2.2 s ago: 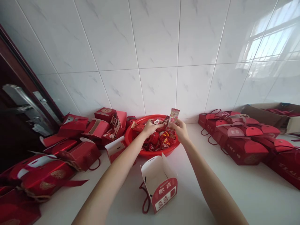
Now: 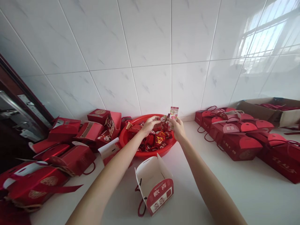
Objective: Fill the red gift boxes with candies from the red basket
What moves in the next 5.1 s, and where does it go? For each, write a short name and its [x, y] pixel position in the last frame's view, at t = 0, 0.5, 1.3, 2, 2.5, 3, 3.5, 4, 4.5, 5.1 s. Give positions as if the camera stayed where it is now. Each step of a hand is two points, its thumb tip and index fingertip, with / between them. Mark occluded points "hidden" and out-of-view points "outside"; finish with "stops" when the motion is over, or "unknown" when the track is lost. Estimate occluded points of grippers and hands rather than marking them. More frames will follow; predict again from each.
red gift box with rope handles and white label: [155, 186] [155, 186] [155, 186] [155, 186] [155, 186] [155, 190] stops
bunch of candies with a pale pink packet: [172, 117] [176, 117] [177, 117] [158, 117] [145, 138] [137, 160] [144, 169] [146, 177] [152, 188] [145, 186]
left hand: [162, 121]/[162, 119] [163, 126]/[166, 126] [166, 140]/[166, 138] [150, 124]/[150, 122] [142, 160]/[144, 160] [134, 189]/[140, 177] [132, 191]/[143, 176] [131, 192]/[147, 170] [131, 191]/[149, 164] [132, 192]/[143, 179]
right hand: [168, 117]/[169, 118] [171, 116]/[173, 117] [172, 117]/[175, 117] [156, 122]/[156, 121] [144, 146]/[149, 146] [143, 170]/[156, 169] [144, 173]/[147, 178] [149, 180]/[146, 185] [168, 173]/[161, 178] [146, 175]/[139, 183]

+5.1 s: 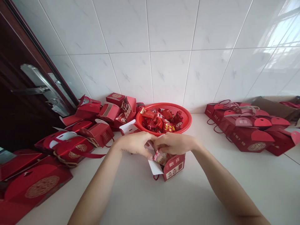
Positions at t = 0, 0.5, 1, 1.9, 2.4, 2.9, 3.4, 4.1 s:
red gift box with rope handles and white label: [169, 164] [169, 163] [170, 163] [171, 164] [171, 163] [172, 161] [174, 161] [175, 162]
bunch of candies with a pale pink packet: [162, 158] [163, 156] [164, 159] [167, 159] [169, 160] hidden hidden hidden
left hand: [152, 160]/[160, 152] [153, 159]/[162, 147] [154, 160]/[166, 141] [154, 162]/[168, 139] [163, 154]/[167, 138] [166, 148]/[174, 138] [167, 148]/[173, 135] [176, 149]/[171, 150]
right hand: [163, 150]/[157, 155] [163, 150]/[159, 149] [163, 151]/[162, 152] [157, 155]/[169, 160] [178, 161]/[182, 170] [181, 153]/[187, 158] [175, 161]/[175, 161] [180, 149]/[179, 144]

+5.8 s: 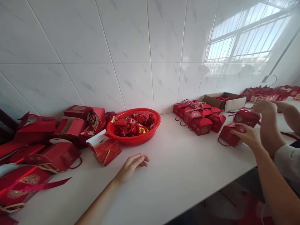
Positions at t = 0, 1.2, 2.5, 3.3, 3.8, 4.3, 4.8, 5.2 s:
red gift box with rope handles and white label: [232, 134] [216, 130] stops
red gift box with cartoon wedding couple: [96, 119] [96, 119] [114, 115] [142, 165] [141, 168] stops
left hand: [145, 156]/[148, 160] [121, 149]/[124, 148] [85, 100]/[89, 98] [145, 143]/[148, 142] [143, 143]/[148, 140] [119, 125]/[121, 123] [131, 124]/[127, 118] [134, 118]/[134, 119]
right hand: [230, 130]/[232, 126] [160, 138]/[158, 135] [154, 147]/[152, 141] [149, 165]/[145, 148] [138, 124]/[135, 122] [134, 131]/[131, 127] [132, 122]/[138, 120] [132, 121]/[135, 117]

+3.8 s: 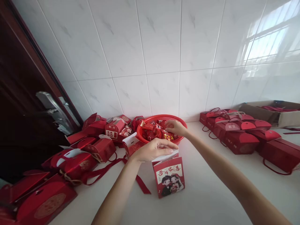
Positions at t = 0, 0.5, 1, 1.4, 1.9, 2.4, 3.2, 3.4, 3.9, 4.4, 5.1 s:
bunch of candies in red and silver wrappers: hidden hidden [161, 124] [162, 124] [174, 120] [172, 120] [170, 122] [171, 121] [171, 121] [170, 122] [167, 125]
left hand: [174, 151]/[178, 149] [151, 129]/[152, 128] [160, 129]/[155, 122] [162, 124]/[161, 124] [154, 135]/[156, 133] [158, 128]/[156, 130] [151, 141]/[157, 137] [151, 141]/[157, 138] [155, 123]/[157, 123] [156, 123]/[156, 123] [159, 123]/[159, 126]
right hand: [166, 130]/[163, 127] [160, 136]/[158, 131] [161, 127]/[166, 126] [161, 126]/[162, 122] [170, 119]/[174, 121] [168, 120]/[171, 121] [167, 122]/[169, 122] [166, 122]/[168, 122] [167, 122]/[169, 122] [165, 123]/[169, 124] [162, 127]/[164, 124]

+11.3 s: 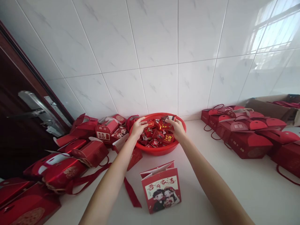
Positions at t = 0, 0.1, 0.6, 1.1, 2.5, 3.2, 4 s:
red gift box with cartoon wedding couple: [161, 189] [161, 189] [161, 189] [161, 189] [163, 187] [163, 172] [167, 175]
bunch of candies in red and silver wrappers: [169, 121] [168, 121] [168, 121] [178, 118] [165, 140] [162, 137] [165, 152]
left hand: [149, 124]/[147, 118] [149, 122]/[148, 118] [159, 122]/[161, 119] [165, 145]/[164, 145] [148, 173]/[156, 172] [159, 152]/[163, 150] [164, 175]/[165, 152]
right hand: [165, 120]/[168, 120] [165, 120]/[167, 119] [166, 119]/[169, 118] [175, 116]/[178, 116] [169, 151]/[163, 140] [163, 144]/[161, 137] [163, 166]/[172, 154]

